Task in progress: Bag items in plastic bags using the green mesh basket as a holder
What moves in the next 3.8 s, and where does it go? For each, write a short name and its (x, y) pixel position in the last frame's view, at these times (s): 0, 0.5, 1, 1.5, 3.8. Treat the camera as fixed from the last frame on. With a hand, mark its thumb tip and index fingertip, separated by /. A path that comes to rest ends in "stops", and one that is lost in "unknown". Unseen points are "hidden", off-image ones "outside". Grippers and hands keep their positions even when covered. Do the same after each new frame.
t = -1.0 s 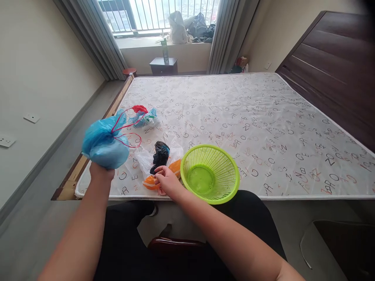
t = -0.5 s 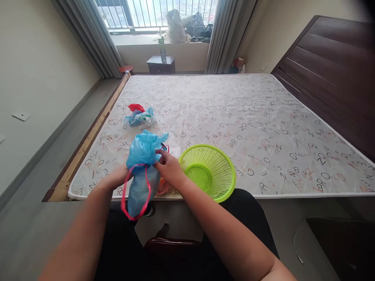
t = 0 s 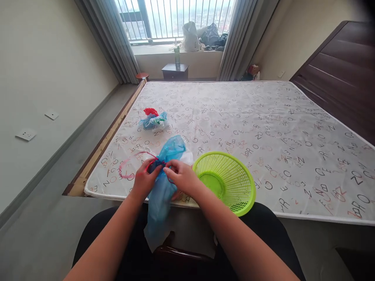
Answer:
blue plastic drawstring bag: (162, 181) (171, 187) (171, 188) (175, 188) (154, 181)
left hand: (162, 166)/(158, 159) (163, 164)/(161, 164) (161, 163)/(162, 158) (168, 162)/(169, 161) (123, 146)/(128, 144)
right hand: (166, 166)/(167, 168) (176, 156)/(178, 159) (182, 151)/(185, 154) (170, 162)/(175, 158) (175, 188)/(172, 194)

